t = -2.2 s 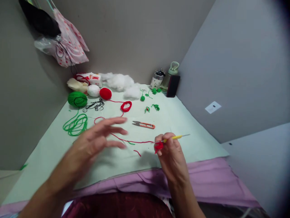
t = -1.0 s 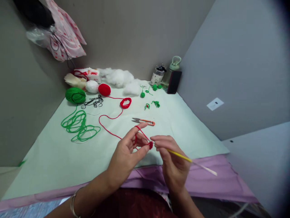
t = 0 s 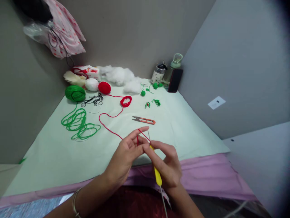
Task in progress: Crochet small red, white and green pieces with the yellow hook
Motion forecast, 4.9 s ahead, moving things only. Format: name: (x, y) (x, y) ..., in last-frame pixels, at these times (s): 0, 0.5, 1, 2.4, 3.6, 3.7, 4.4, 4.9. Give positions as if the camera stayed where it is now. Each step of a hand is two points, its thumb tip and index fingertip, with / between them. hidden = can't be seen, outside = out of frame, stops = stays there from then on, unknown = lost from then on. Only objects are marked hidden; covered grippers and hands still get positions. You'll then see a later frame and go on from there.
yellow crochet hook: (157, 172) (177, 152) (183, 153) (179, 152) (164, 171) (174, 167) (182, 158) (179, 168)
right hand: (150, 153)/(144, 147) (160, 144)/(154, 144) (163, 144)/(159, 142) (160, 144)/(156, 142) (154, 151)/(149, 145) (157, 150)/(153, 144) (164, 148)/(159, 143) (159, 149)/(156, 144)

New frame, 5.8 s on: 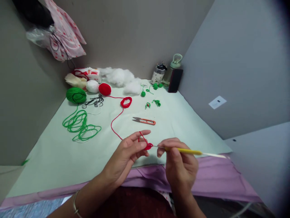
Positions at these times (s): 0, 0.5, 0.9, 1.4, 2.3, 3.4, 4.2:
yellow crochet hook: (186, 151) (165, 172) (177, 145) (177, 165) (177, 141) (177, 162) (176, 145)
right hand: (170, 147)/(162, 146) (154, 152)/(148, 146) (167, 142)/(162, 142) (159, 150)/(155, 145) (168, 140)/(161, 142) (159, 151)/(154, 145) (166, 142)/(161, 142)

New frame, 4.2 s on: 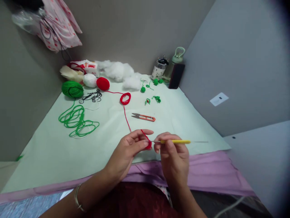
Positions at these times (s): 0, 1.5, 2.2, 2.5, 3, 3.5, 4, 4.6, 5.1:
yellow crochet hook: (177, 142) (185, 163) (160, 173) (185, 152) (178, 149) (179, 139) (175, 147) (172, 144) (182, 151)
small red crochet piece: (148, 145) (149, 144) (150, 143) (147, 142) (145, 140) (146, 147) (145, 143) (150, 145) (142, 139)
left hand: (151, 139)/(152, 132) (148, 143)/(152, 132) (153, 142)/(149, 126) (149, 137)/(148, 125) (152, 142)/(153, 131) (157, 153)/(155, 129) (155, 148)/(150, 127) (151, 140)/(148, 125) (149, 138)/(149, 126)
right hand: (166, 139)/(161, 139) (163, 152)/(157, 148) (151, 153)/(147, 147) (168, 144)/(164, 142) (160, 143)/(155, 142) (171, 138)/(164, 140) (160, 142)/(154, 142) (157, 140)/(154, 139) (162, 143)/(159, 140)

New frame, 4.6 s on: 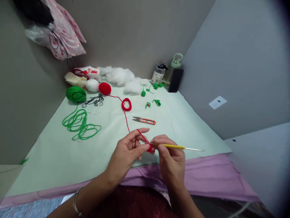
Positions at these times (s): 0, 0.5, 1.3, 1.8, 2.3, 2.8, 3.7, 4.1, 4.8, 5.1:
yellow crochet hook: (172, 147) (181, 154) (171, 153) (168, 162) (167, 147) (167, 149) (157, 157) (155, 147) (147, 128) (142, 117)
small red crochet piece: (151, 148) (144, 142) (149, 147) (149, 146) (151, 145) (147, 146) (138, 143) (134, 140) (131, 121) (130, 113)
left hand: (152, 143)/(149, 129) (150, 141)/(150, 129) (151, 144)/(146, 127) (149, 139)/(148, 128) (150, 144)/(148, 128) (145, 142)/(147, 131) (137, 142)/(135, 148) (131, 131)/(130, 140) (133, 115)/(128, 123) (130, 120)/(126, 121)
right hand: (158, 143)/(155, 142) (162, 146)/(159, 143) (154, 146)/(149, 142) (152, 146)/(150, 145) (152, 142)/(155, 143) (146, 144)/(151, 143) (139, 145)/(140, 147) (134, 140)/(139, 141) (130, 127)/(135, 124) (128, 118)/(133, 117)

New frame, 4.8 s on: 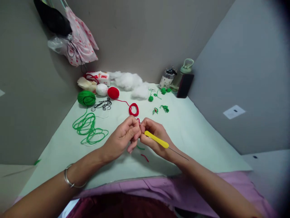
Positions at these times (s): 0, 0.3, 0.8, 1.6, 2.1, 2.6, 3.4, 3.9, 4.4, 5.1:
yellow crochet hook: (157, 139) (151, 126) (149, 120) (124, 132) (124, 128) (125, 130) (124, 130) (124, 129) (125, 129) (128, 130)
small red crochet piece: (140, 131) (138, 121) (137, 116) (133, 119) (131, 120) (131, 123) (132, 119) stops
left hand: (143, 125)/(137, 133) (138, 127)/(134, 129) (133, 111)/(131, 119) (136, 116)/(134, 123) (132, 115)/(129, 121) (132, 121)/(131, 123) (134, 118)/(132, 123) (134, 118)/(132, 123) (134, 120)/(134, 123) (134, 121)/(131, 122)
right hand: (138, 137)/(144, 134) (136, 126)/(142, 125) (135, 117)/(139, 118) (138, 122)/(131, 113) (133, 121)/(133, 123) (136, 118)/(137, 122) (138, 117)/(138, 115) (140, 119)/(138, 121) (135, 122)/(135, 126) (137, 121)/(131, 121)

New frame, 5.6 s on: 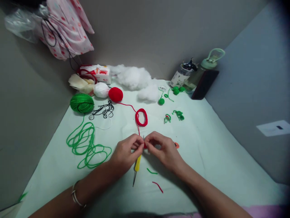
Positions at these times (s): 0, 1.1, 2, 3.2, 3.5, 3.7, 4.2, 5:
yellow crochet hook: (138, 162) (137, 162) (137, 156) (131, 159) (131, 159) (130, 158) (127, 158) (126, 148)
small red crochet piece: (145, 144) (146, 150) (145, 141) (144, 143) (144, 144) (144, 144) (138, 141) (135, 133)
orange thread snips: (176, 145) (176, 145) (176, 145) (176, 145) (176, 145) (176, 145) (176, 145) (158, 135)
left hand: (144, 146)/(143, 146) (143, 146)/(147, 148) (146, 141)/(143, 144) (146, 144)/(140, 142) (147, 143)/(145, 142) (149, 143)/(143, 143) (146, 140)/(139, 138) (136, 133)/(133, 130)
right hand: (146, 143)/(145, 147) (144, 144)/(146, 146) (148, 141)/(148, 145) (146, 144)/(148, 147) (144, 143)/(146, 146) (144, 143)/(146, 149) (151, 144)/(151, 149) (161, 135)/(157, 141)

